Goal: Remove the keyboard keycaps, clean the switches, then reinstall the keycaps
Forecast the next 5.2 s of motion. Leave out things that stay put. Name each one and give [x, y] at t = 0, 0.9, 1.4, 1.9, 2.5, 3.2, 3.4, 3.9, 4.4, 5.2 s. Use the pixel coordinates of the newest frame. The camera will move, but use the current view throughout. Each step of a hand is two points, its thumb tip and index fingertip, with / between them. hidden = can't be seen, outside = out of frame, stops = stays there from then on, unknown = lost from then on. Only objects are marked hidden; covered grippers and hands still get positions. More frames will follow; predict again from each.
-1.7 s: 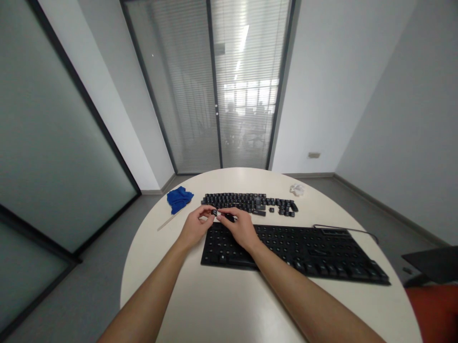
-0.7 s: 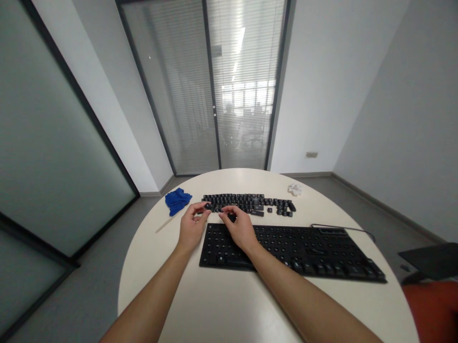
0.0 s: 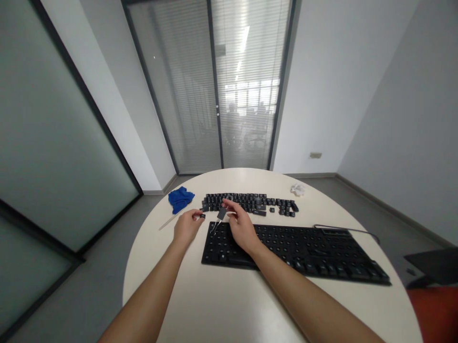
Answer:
black wire keycap puller: [222, 213] [224, 234] [221, 239] [218, 245] [222, 238] [218, 238] [219, 237] [226, 228] [237, 213] [235, 219]
small black keycap: hidden hidden hidden hidden hidden hidden hidden [220, 239] [224, 228] [224, 236]
left hand: [202, 218]/[202, 214] [201, 216]/[203, 211] [201, 214]/[201, 207] [203, 210]/[205, 207] [211, 260]/[218, 245] [208, 263]/[216, 251] [209, 265]/[216, 251] [215, 251]/[218, 244] [224, 234]/[220, 228] [227, 239]/[225, 232]
right hand: [230, 215]/[223, 201] [216, 245]/[220, 250] unknown

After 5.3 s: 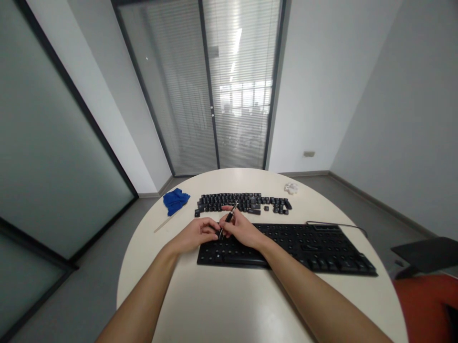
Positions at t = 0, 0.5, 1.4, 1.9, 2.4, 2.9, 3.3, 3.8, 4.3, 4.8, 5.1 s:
black wire keycap puller: [229, 217] [231, 211] [236, 208] [238, 207] [237, 207] [237, 208] [230, 210] [225, 220] [216, 235] [217, 244] [224, 237]
small black keycap: [219, 235] [216, 226] [219, 215] [202, 213] [205, 214] [206, 215] [204, 215] stops
left hand: [220, 238]/[218, 231] [219, 232]/[218, 219] [219, 216]/[216, 216] [207, 213]/[208, 209] [206, 216]/[209, 211] [206, 216]/[207, 214] [205, 217]/[208, 215] [203, 217]/[207, 209] [201, 217]/[206, 207] [205, 217]/[208, 210] [211, 222]/[216, 219]
right hand: [219, 225]/[221, 210] [221, 216]/[228, 206] [227, 210]/[239, 205] [231, 204]/[240, 203] [229, 206]/[237, 203] [228, 207]/[237, 203] [225, 210]/[229, 207] [220, 222]/[220, 220] [212, 241]/[212, 240] [215, 255]/[215, 252] [219, 246]/[219, 244]

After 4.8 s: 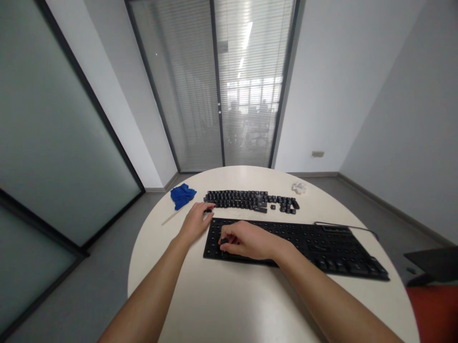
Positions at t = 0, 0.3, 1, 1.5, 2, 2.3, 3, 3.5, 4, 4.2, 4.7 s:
black wire keycap puller: [225, 239] [232, 233] [227, 236] [226, 232] [238, 211] [239, 211] [239, 210] [240, 209] [247, 203] [247, 203] [244, 206]
small black keycap: hidden hidden [224, 253] [225, 251] [227, 222] [226, 220] [227, 222] [226, 225] [222, 218] [220, 215] [216, 209]
left hand: [212, 213]/[215, 206] [218, 217]/[223, 215] [222, 224]/[225, 224] [223, 227]/[225, 227] [224, 224]/[227, 224] [226, 221]/[228, 220] [226, 224]/[230, 221] [227, 232]/[230, 221] [225, 230]/[229, 226] [228, 229]/[231, 226] [217, 210]/[218, 207]
right hand: [223, 249]/[222, 247] [227, 241]/[226, 239] [224, 247]/[223, 241] [223, 244]/[225, 235] [230, 218]/[235, 213] [231, 215]/[235, 211] [231, 219]/[236, 211] [232, 215]/[238, 208] [238, 207]/[245, 202] [238, 207]/[244, 199] [239, 204]/[237, 203]

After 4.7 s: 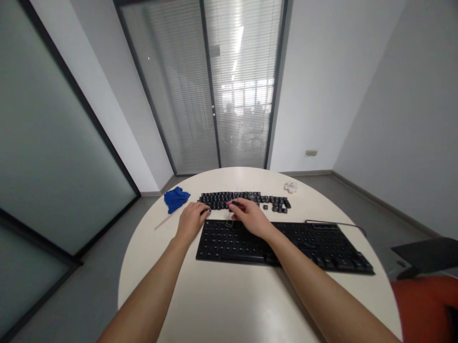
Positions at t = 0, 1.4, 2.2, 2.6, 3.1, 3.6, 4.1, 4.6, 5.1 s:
black wire keycap puller: [235, 207] [243, 233] [245, 232] [242, 245] [248, 236] [247, 240] [241, 252] [248, 243] [249, 239]
left hand: [209, 212]/[210, 209] [220, 228]/[224, 226] [223, 237]/[228, 226] [228, 245]/[234, 229] [231, 258]/[236, 229] [230, 255]/[236, 229] [231, 260]/[236, 229] [230, 268]/[235, 229] [231, 270]/[235, 229]
right hand: [229, 205]/[227, 205] [234, 236]/[240, 248] [232, 236]/[242, 243] [229, 257]/[241, 261] [235, 236]/[244, 250] [235, 254]/[243, 254] [244, 257]/[240, 260] [248, 258]/[246, 254] [247, 256]/[247, 250]

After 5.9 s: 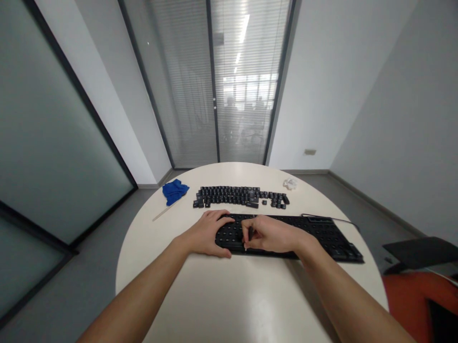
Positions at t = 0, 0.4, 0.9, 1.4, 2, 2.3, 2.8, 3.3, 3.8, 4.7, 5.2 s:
black wire keycap puller: [250, 232] [257, 221] [268, 216] [284, 202] [270, 209] [271, 206] [270, 208] [271, 211] [271, 211] [270, 210] [264, 215]
long black spacebar keycap: [245, 248] [248, 234] [255, 229] [265, 211] [259, 223] [265, 218] [267, 220] [268, 221] [268, 222] [268, 223] [260, 223]
left hand: [229, 261]/[234, 222] [230, 261]/[234, 222] [228, 244]/[236, 223] [228, 246]/[235, 222] [227, 239]/[234, 222] [244, 252]/[254, 241] [249, 260]/[261, 248] [257, 269]/[262, 250] [254, 269]/[263, 250] [245, 232]/[248, 223] [239, 218]/[241, 218]
right hand: [249, 248]/[248, 244] [249, 234]/[254, 231] [258, 230]/[255, 220] [273, 211]/[268, 199] [260, 218]/[256, 209] [261, 212]/[259, 206] [261, 214]/[260, 209] [261, 216]/[259, 210] [261, 216]/[259, 210] [261, 219]/[258, 212] [257, 225]/[256, 221]

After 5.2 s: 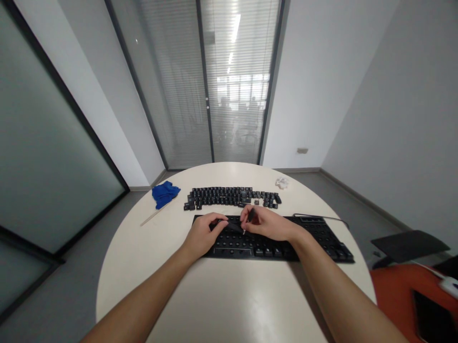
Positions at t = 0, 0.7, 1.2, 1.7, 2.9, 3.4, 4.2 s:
black wire keycap puller: [250, 216] [257, 208] [244, 205] [243, 210] stops
long black spacebar keycap: [237, 227] [211, 206] [213, 207] [215, 210] [217, 211] stops
left hand: [225, 220]/[227, 220] [205, 207]/[206, 203] [206, 210]/[207, 207] [205, 209]/[208, 207] [211, 211]/[212, 212] [211, 211]/[211, 213] [213, 212]/[215, 212]
right hand: [243, 227]/[242, 222] [251, 218]/[246, 207] [249, 215]/[246, 219] [250, 213]/[249, 218] stops

